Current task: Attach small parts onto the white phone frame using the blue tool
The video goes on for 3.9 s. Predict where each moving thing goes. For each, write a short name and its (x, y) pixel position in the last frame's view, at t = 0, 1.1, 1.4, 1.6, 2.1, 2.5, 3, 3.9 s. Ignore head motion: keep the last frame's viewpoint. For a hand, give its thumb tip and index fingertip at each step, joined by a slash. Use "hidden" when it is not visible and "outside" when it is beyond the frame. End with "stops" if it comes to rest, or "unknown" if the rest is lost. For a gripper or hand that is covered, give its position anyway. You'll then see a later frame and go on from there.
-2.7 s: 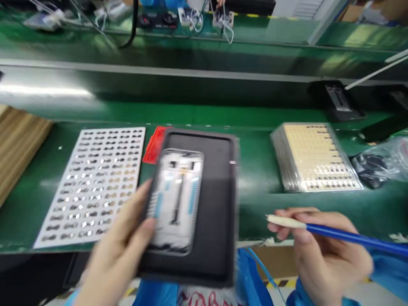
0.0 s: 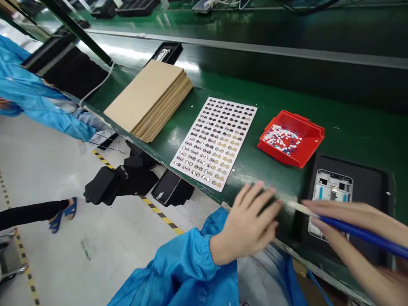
blue pen-shaped tool: (354, 230) (365, 236) (382, 244) outside (373, 188) (342, 189) outside (364, 158)
black tray with white phone frame: (347, 212) (347, 212) (347, 212) (347, 212) (347, 212) (347, 212) (351, 216) (388, 143)
left hand: (274, 221)/(282, 203) (304, 223)/(312, 228) (318, 226)/(329, 234) (313, 216)/(317, 222) (307, 212)/(310, 219) (313, 212)/(312, 219) (284, 156)/(288, 161) (268, 157)/(256, 154)
right hand: (286, 206)/(276, 199) (339, 230)/(327, 227) (368, 237)/(348, 230) (375, 201)/(369, 202) (347, 186)/(336, 183) (334, 188)/(328, 185) (376, 257)/(378, 254) (348, 156)/(332, 155)

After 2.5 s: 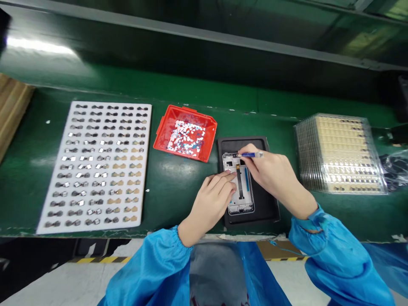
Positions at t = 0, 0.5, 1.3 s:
blue pen-shaped tool: (249, 155) (310, 207) (254, 125)
black tray with white phone frame: (248, 180) (250, 182) (262, 110)
left hand: (233, 186)/(236, 190) (184, 153)/(193, 154) (165, 162)/(160, 159)
right hand: (245, 156)/(242, 155) (270, 200)/(269, 200) (243, 128)/(238, 128)

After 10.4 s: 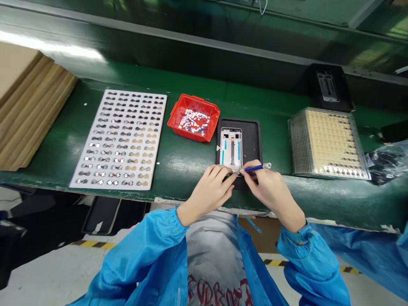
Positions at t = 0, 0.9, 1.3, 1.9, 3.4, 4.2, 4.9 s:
blue pen-shaped tool: (254, 168) (270, 166) (281, 167) (279, 170) (275, 168) (277, 180) (259, 167)
left hand: (231, 183)/(236, 174) (239, 196)/(236, 186) (236, 190)/(235, 186) (227, 181)/(230, 186) (233, 174)/(236, 173) (235, 170)/(234, 175) (232, 179)/(236, 173)
right hand: (245, 170)/(243, 171) (248, 168)/(247, 169) (255, 164)/(263, 165) (253, 166)/(258, 167) (247, 171)/(252, 170) (249, 173)/(250, 173) (246, 167)/(241, 169)

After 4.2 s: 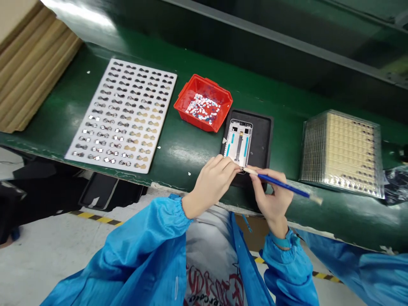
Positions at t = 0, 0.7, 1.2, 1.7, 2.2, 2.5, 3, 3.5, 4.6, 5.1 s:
blue pen-shaped tool: (282, 184) (265, 169) (262, 169) (287, 167) (271, 131) (178, 89) (177, 95) (225, 87) (254, 128) (241, 135)
left hand: (238, 168)/(236, 173) (234, 177)/(238, 171) (235, 180)/(241, 170) (236, 181)/(241, 171) (242, 179)/(246, 167) (167, 143)/(169, 131) (167, 142)/(171, 132) (165, 145)/(170, 137) (239, 150)/(243, 139) (233, 145)/(234, 131)
right hand: (253, 173)/(254, 173) (251, 166)/(246, 167) (249, 167)/(245, 168) (258, 163)/(264, 163) (238, 136)/(236, 134) (167, 100)/(163, 102) (169, 106)/(163, 106) (199, 91)/(213, 99) (250, 133)/(245, 124) (234, 137)/(233, 133)

